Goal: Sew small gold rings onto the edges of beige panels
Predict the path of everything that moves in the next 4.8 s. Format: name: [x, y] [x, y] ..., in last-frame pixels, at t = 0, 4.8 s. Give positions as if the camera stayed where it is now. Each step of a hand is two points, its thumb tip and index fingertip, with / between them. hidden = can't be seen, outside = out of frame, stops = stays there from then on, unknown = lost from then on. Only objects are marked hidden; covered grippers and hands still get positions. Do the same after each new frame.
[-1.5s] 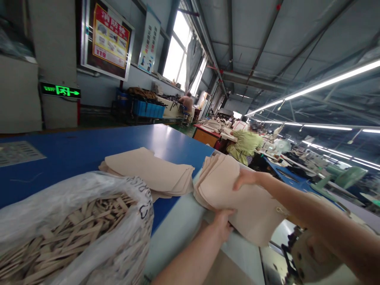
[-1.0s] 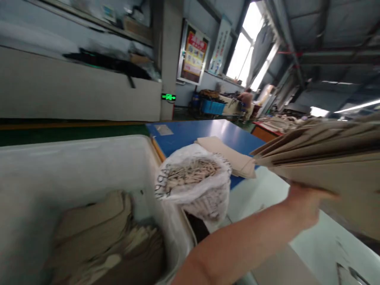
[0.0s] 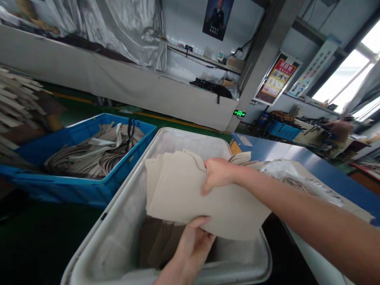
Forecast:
stack of beige panels: [205, 196] [181, 206]
left hand: [210, 220]/[205, 204] [177, 218]/[190, 214]
right hand: [202, 196]/[203, 180] [211, 203]/[210, 197]

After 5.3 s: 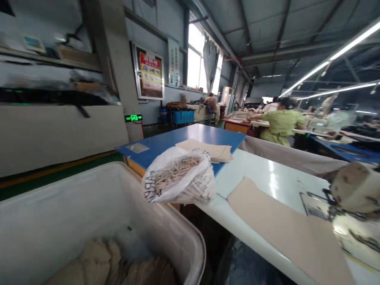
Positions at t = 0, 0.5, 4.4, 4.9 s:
single beige panel: [285, 230] [259, 213] [276, 221] [279, 212]

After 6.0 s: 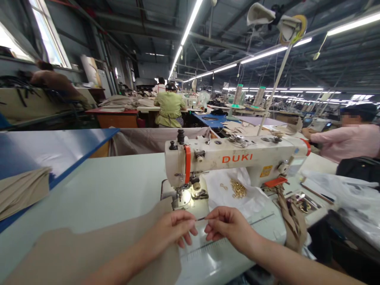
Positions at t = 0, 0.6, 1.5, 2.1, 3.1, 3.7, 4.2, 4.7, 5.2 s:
short beige fabric strip: [200, 220] [186, 215] [188, 212] [187, 211] [180, 207] [181, 210] [176, 209] [177, 214] [178, 214]
small gold ring: hidden hidden hidden [219, 186] [185, 205] [184, 207] [180, 207] [178, 210] [178, 211]
left hand: [197, 223]/[196, 226] [188, 216]/[184, 222] [188, 213]/[186, 217] [186, 213]/[185, 217] [179, 210]/[181, 216] [185, 209]/[181, 213] [181, 207]/[180, 205] [180, 214]/[176, 214] [174, 217]/[174, 215]
right hand: [205, 221]/[205, 225] [226, 185]/[223, 188] unknown

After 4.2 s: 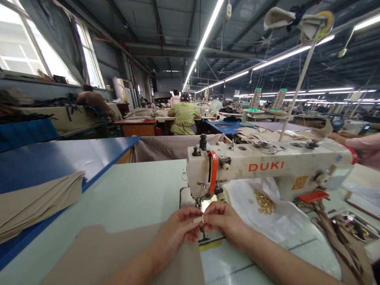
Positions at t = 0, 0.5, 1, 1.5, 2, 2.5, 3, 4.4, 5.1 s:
short beige fabric strip: [199, 220] [200, 225] [201, 226] [202, 221] [203, 220] [203, 223] [204, 224] [195, 227] [195, 232]
left hand: [205, 219]/[202, 215] [203, 227]/[198, 226] [196, 229]/[196, 226] [202, 224]/[195, 223] [202, 223]/[197, 223] [204, 223]/[206, 227] [202, 224]/[204, 227] [191, 232]/[195, 241] [190, 233]/[194, 242]
right hand: [202, 219]/[205, 218] [202, 225]/[205, 224] [204, 227]/[205, 232] [206, 222]/[207, 227] [206, 222]/[208, 219] [206, 223]/[205, 225] [209, 226]/[206, 230] [197, 232]/[198, 235] [212, 275]/[207, 272]

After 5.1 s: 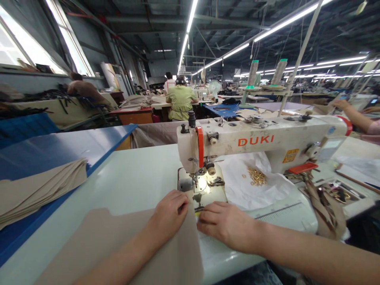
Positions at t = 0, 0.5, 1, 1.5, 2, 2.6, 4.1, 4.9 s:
single beige panel: [122, 245] [122, 245] [122, 245] [122, 245] [122, 245] [123, 244] [138, 217] [138, 225]
short beige fabric strip: [189, 203] [190, 200] [190, 201] [191, 201] [191, 201] [191, 199] [196, 182] hidden
left hand: [185, 203]/[189, 210] [186, 202]/[189, 209] [187, 201]/[191, 207] [188, 200]/[191, 207] [191, 199]/[192, 208] [189, 201]/[193, 206] [195, 184]/[198, 185] [191, 192]/[197, 188]
right hand: [204, 233]/[200, 231] [194, 222]/[193, 219] [194, 222]/[192, 217] [192, 223]/[194, 225] [192, 223]/[195, 224] [193, 221]/[191, 216] [198, 198]/[199, 198] [198, 204]/[198, 201]

